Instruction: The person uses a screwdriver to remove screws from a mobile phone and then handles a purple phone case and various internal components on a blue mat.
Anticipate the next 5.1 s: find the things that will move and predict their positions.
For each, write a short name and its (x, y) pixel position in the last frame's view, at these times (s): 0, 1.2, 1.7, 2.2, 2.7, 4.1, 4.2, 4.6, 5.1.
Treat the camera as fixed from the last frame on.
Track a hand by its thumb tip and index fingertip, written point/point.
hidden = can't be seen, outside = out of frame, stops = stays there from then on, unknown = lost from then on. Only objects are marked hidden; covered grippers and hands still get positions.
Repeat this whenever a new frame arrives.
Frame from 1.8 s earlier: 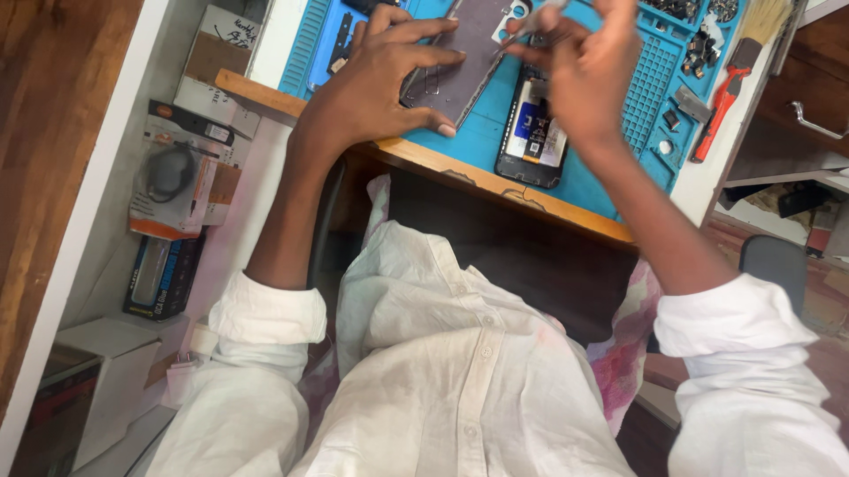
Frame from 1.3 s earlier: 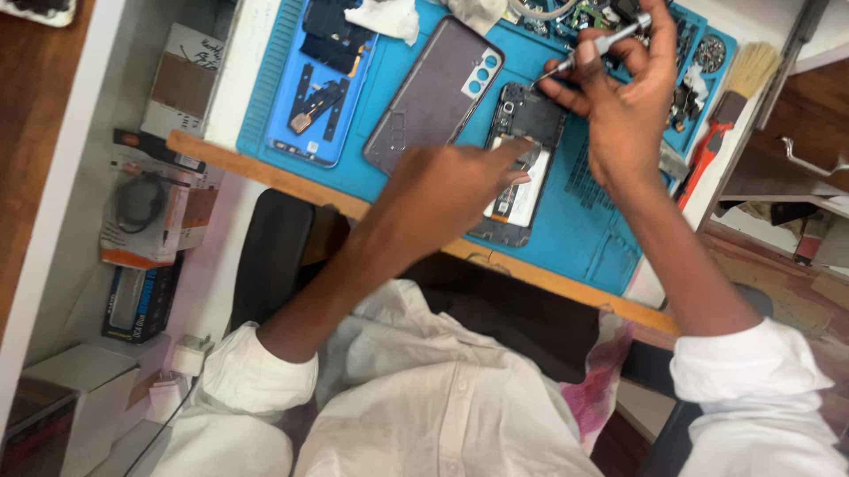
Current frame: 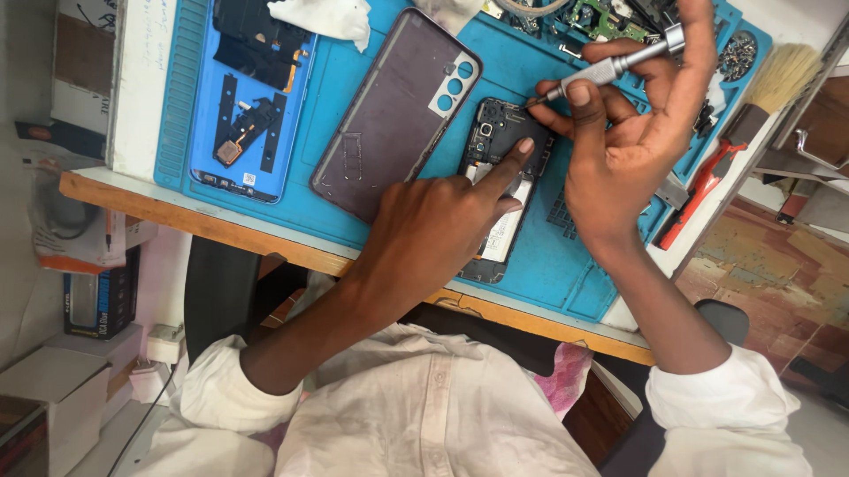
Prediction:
silver precision screwdriver: (610, 69) (556, 108) (537, 112) (547, 102) (542, 106) (571, 83) (559, 79) (416, 147) (408, 145)
opened black phone with exposed battery: (501, 189) (498, 194) (496, 191) (501, 191) (500, 189) (484, 172) stops
left hand: (515, 213)/(526, 146) (512, 212)/(519, 147) (511, 209)/(519, 145) (515, 209)/(521, 141) (510, 209)/(516, 140) (547, 304)/(503, 297) (576, 328)/(507, 311) (565, 322)/(502, 314) (567, 308)/(495, 305)
right hand: (578, 81)/(686, 25) (531, 110)/(588, 69) (561, 115)/(544, 104) (565, 106)/(540, 87) (580, 91)/(546, 70) (536, 99)/(610, 22) (519, 103)/(611, 11) (416, 163)/(428, 74) (409, 163)/(420, 76)

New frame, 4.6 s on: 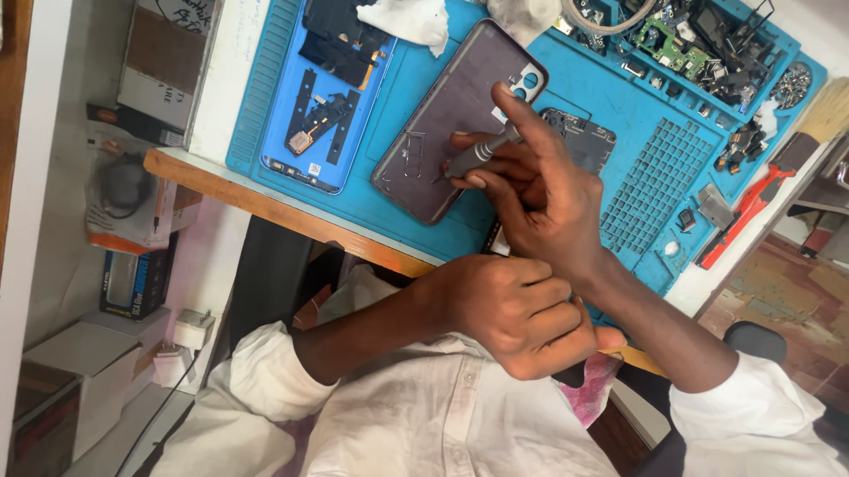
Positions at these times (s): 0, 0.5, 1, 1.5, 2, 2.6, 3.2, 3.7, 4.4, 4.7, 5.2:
silver precision screwdriver: (480, 154) (473, 151) (667, 109) (663, 161) (666, 162) (666, 161) (668, 162) (610, 208) (632, 195) (636, 197) (621, 195)
opened black phone with exposed battery: (564, 166) (564, 166) (564, 166) (578, 206) (576, 205) (570, 205) (568, 206) (564, 204) (554, 203) (560, 202) (551, 201)
left hand: (612, 331)/(549, 319) (613, 318)/(540, 309) (609, 271)/(549, 279) (576, 225)/(586, 167) (573, 226)/(583, 169) (573, 227)/(581, 170) (573, 228)/(581, 171) (574, 222)/(580, 169) (568, 223)/(577, 170) (574, 210)/(579, 181) (569, 212)/(553, 197)
right hand: (476, 169)/(503, 87) (468, 168)/(495, 88) (647, 135)/(736, 53) (642, 177)/(722, 118) (640, 178)/(729, 115) (642, 179)/(726, 112) (641, 176)/(732, 119) (614, 211)/(620, 204) (645, 192)/(654, 177) (656, 195)/(650, 181) (640, 196)/(629, 168)

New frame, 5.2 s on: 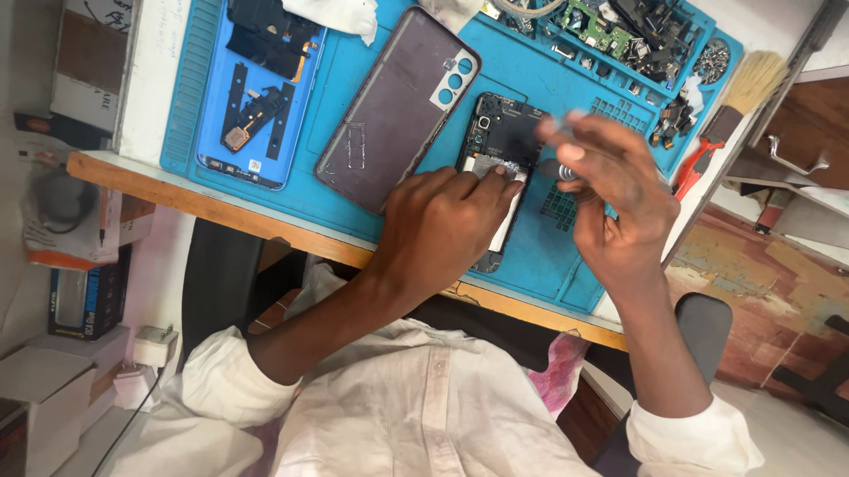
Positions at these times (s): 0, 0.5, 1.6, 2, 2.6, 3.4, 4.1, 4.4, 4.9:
silver precision screwdriver: (562, 171) (574, 160) (566, 166) (563, 168) (568, 173) (566, 162) (453, 66) (341, 104) (342, 107)
left hand: (517, 192)/(502, 179) (515, 198)/(496, 182) (543, 234)/(496, 247) (545, 242)/(502, 249) (545, 248)/(504, 252) (532, 253)/(511, 244) (550, 284)/(509, 274) (565, 292)/(512, 285) (568, 287)/(510, 282)
right hand: (581, 171)/(566, 143) (588, 156)/(584, 136) (574, 173)/(554, 163) (587, 169)/(567, 135) (588, 176)/(570, 145) (575, 165)/(577, 128) (436, 93)/outside (338, 130)/(331, 31) (339, 133)/(327, 36)

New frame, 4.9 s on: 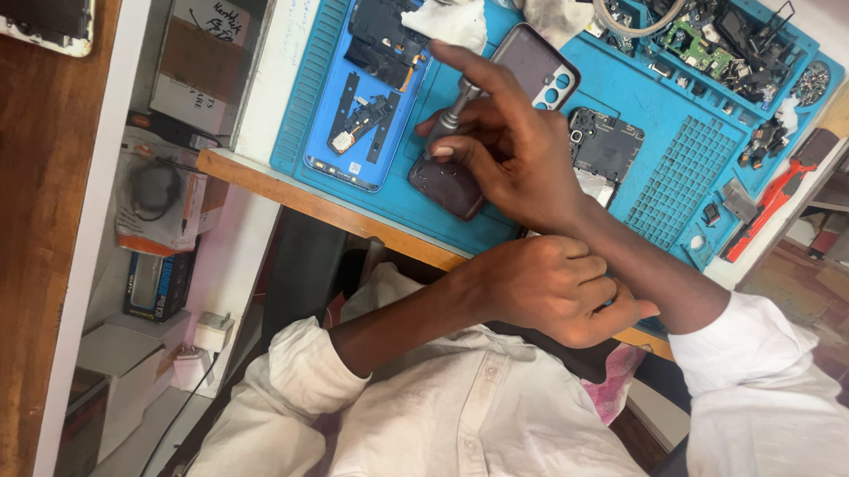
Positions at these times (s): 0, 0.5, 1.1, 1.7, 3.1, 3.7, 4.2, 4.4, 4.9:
silver precision screwdriver: (450, 119) (555, 67) (640, 122) (636, 126) (635, 128) (637, 129) (641, 131) (624, 152) (600, 168)
left hand: (650, 307)/(588, 296) (636, 303)/(619, 298) (592, 268)/(581, 265) (592, 272)/(581, 266) (593, 271)/(578, 266) (583, 272)/(578, 266) (582, 272)/(575, 269) (584, 285)/(581, 282) (584, 286)/(580, 283)
right hand: (439, 143)/(452, 54) (561, 73)/outside (617, 140)/(695, 60) (611, 141)/(688, 61) (606, 145)/(688, 67) (605, 144)/(692, 74) (603, 148)/(699, 81) (592, 160)/(667, 107) (577, 180)/(619, 144)

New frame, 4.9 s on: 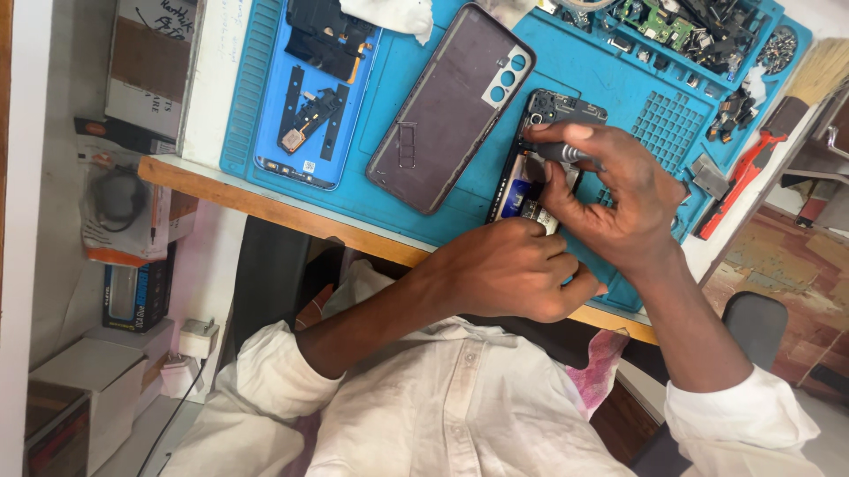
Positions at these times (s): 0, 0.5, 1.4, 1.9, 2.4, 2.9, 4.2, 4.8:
silver precision screwdriver: (560, 152) (556, 149) (541, 146) (554, 134) (533, 151) (531, 148) hidden hidden
left hand: (559, 272)/(553, 270) (562, 272)/(555, 272) (562, 268)/(549, 267) (583, 285)/(536, 274) (582, 281)/(541, 276) (561, 269)/(556, 265) (572, 274)/(547, 266) (581, 284)/(550, 274)
right hand: (541, 165)/(574, 126) (562, 152)/(572, 125) (581, 148)/(541, 105) (591, 141)/(561, 84) (557, 154)/(532, 116) (570, 154)/(531, 117) (562, 145)/(527, 116) (566, 160)/(518, 129)

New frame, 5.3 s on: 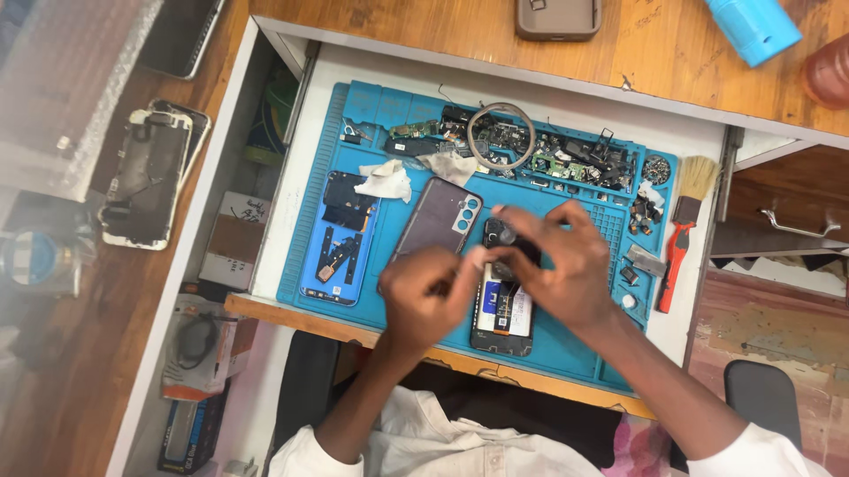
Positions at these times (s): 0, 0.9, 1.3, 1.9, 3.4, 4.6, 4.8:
silver precision screwdriver: (501, 235) (502, 246) (432, 211) (403, 239) (561, 231) (567, 281) (567, 282)
opened black phone with exposed battery: (505, 288) (505, 288) (505, 288) (505, 288) (507, 250) stops
left hand: (479, 251)/(464, 282) (596, 423)/(547, 420) (597, 414)/(532, 410) (597, 398)/(553, 396) (504, 283)/(488, 238) (482, 270)/(487, 259) (494, 289)/(494, 278)
right hand: (494, 252)/(498, 209) (515, 251)/(489, 214) (429, 224)/(433, 158) (408, 254)/(390, 198) (565, 233)/(581, 184) (557, 290)/(583, 240) (558, 290)/(584, 242)

